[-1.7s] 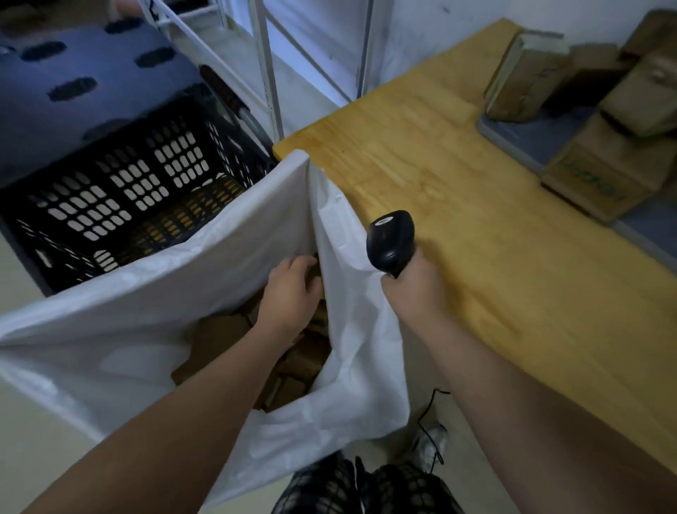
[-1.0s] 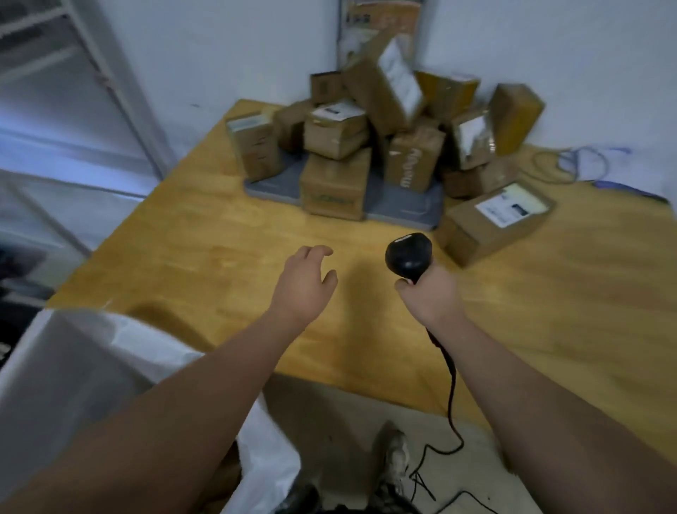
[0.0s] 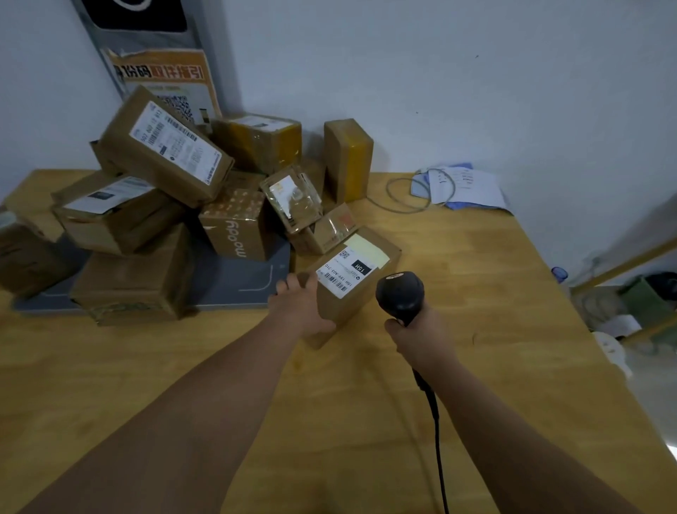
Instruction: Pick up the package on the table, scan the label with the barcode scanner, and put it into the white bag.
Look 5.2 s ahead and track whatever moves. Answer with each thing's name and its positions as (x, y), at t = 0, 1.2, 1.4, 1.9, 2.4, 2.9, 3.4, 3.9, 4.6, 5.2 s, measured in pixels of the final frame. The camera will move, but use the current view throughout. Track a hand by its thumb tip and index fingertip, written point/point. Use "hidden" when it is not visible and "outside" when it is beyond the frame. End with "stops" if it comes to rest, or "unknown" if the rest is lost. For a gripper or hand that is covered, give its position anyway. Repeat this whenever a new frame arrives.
black barcode scanner: (401, 297) (320, 323) (310, 310) (288, 329) (285, 330) (204, 349) outside outside outside outside
long cardboard box with 15H label: (347, 280) (272, 357) (244, 325) (215, 321) (214, 322) (146, 362) outside outside outside outside
left hand: (338, 327)/(312, 269) (266, 368)/(226, 311) (248, 346)/(196, 285) (225, 339)/(163, 291) (225, 338)/(163, 290) (176, 374)/(94, 331) outside outside outside outside
right hand: (391, 324)/(398, 320) (298, 359)/(298, 346) (287, 332)/(295, 331) (272, 354)/(282, 379) (270, 355)/(276, 376) (184, 381)/(195, 397) outside outside outside outside

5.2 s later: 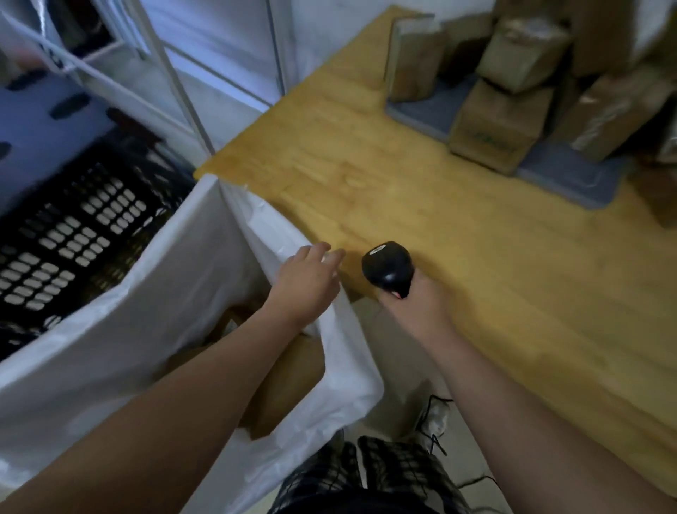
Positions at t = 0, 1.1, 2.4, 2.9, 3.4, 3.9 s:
black barcode scanner: (388, 268) outside outside outside outside outside
taped cardboard box with 070 label: (673, 125) (673, 125) outside (645, 172) (628, 181) (605, 180)
left hand: (337, 271)/(341, 241) outside outside outside/(652, 124) outside/(641, 133) (652, 182)/(616, 134)
right hand: (380, 289)/(391, 282) outside outside outside outside outside

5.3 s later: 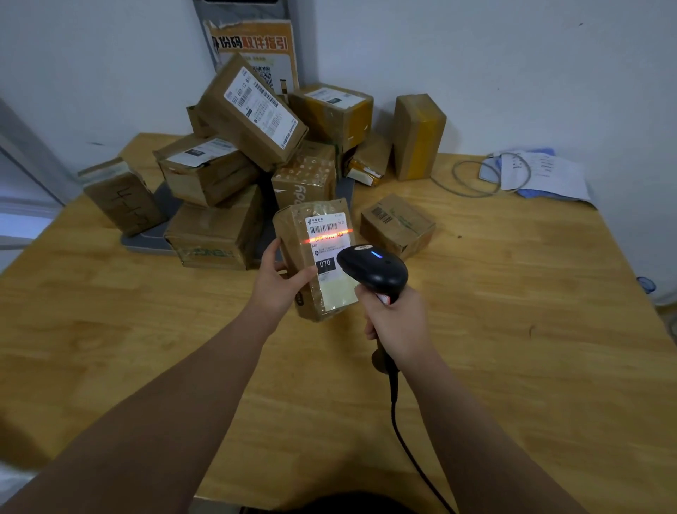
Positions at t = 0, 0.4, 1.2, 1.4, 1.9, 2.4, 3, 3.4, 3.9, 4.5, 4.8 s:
black barcode scanner: (376, 272) (255, 310) outside outside outside outside outside outside outside (254, 300) (341, 204)
taped cardboard box with 070 label: (319, 259) (171, 320) outside outside outside outside outside outside outside hidden hidden
left hand: (315, 266)/(280, 234) (207, 319)/(165, 293) outside outside outside outside outside outside outside (171, 331)/(173, 312) (254, 247)/(256, 239)
right hand: (360, 288)/(363, 307) (240, 332)/(246, 352) outside outside outside outside outside outside outside (248, 322)/(254, 332) (332, 223)/(342, 234)

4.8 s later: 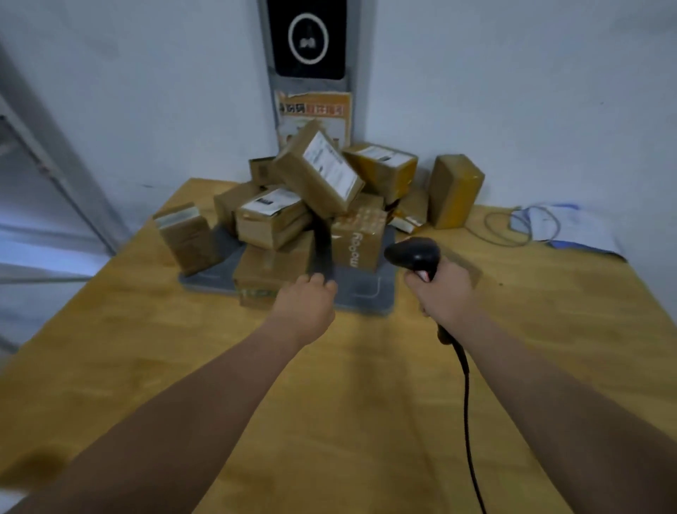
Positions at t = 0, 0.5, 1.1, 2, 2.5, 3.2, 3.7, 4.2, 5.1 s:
black barcode scanner: (416, 256) (395, 134) (364, 162) (462, 219) (468, 297) (475, 358) (467, 352) (449, 340) (465, 509)
cardboard box with large 502 label: (318, 170) (325, 170) (320, 170) (389, 214) (410, 318) (397, 319) (395, 317) (391, 321) (361, 443)
left hand: (330, 294)/(329, 286) (318, 149)/(300, 125) (313, 147)/(284, 149) (353, 196)/(344, 190) (402, 289)/(397, 271) (383, 292)/(377, 274) (379, 290)/(375, 274) (377, 294)/(372, 277) (318, 372)/(310, 346)
right hand: (407, 274)/(417, 284) (380, 153)/(384, 153) (351, 170)/(354, 168) (442, 236)/(446, 229) (460, 324)/(477, 330) (462, 381)/(466, 396) (458, 375)/(464, 388) (439, 364)/(452, 377) outside/(408, 493)

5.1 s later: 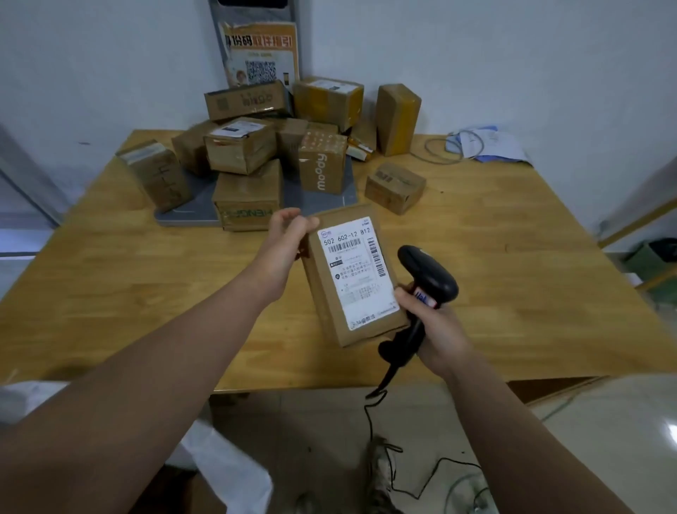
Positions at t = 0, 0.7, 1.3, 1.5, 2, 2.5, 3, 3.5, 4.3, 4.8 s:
black barcode scanner: (426, 280) (391, 259) (390, 266) (397, 275) (402, 285) (397, 276) (268, 317) (138, 461) (102, 493) (127, 413)
cardboard box with large 502 label: (352, 274) (326, 249) (338, 254) (341, 256) (344, 259) (339, 255) (222, 317) outside outside outside
left hand: (317, 216)/(304, 212) (331, 273)/(293, 256) (343, 283)/(304, 261) (345, 285)/(305, 263) (349, 286)/(309, 270) (343, 280)/(308, 265) (246, 336)/(211, 330) outside outside (106, 458)/(79, 440)
right hand: (391, 294)/(389, 290) (360, 275)/(374, 296) (372, 297)/(382, 311) (378, 305)/(389, 318) (384, 314)/(396, 328) (376, 302)/(379, 314) (259, 354)/(269, 358) (149, 500)/(166, 494) outside (133, 447)/(145, 451)

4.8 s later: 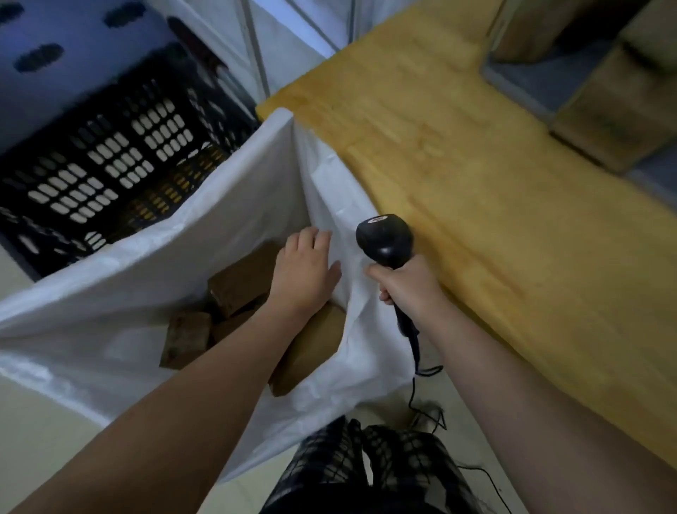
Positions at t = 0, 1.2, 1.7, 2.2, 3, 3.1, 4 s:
black barcode scanner: (385, 241) outside outside outside outside outside outside
taped cardboard box with 010 label: hidden outside outside outside (622, 241) (587, 233) (542, 203)
left hand: (340, 258)/(328, 227) outside outside outside (647, 251)/(612, 226) (617, 247)/(578, 214) (577, 226)/(529, 191)
right hand: (368, 270)/(380, 283) outside outside outside outside outside (645, 295)/(660, 328)

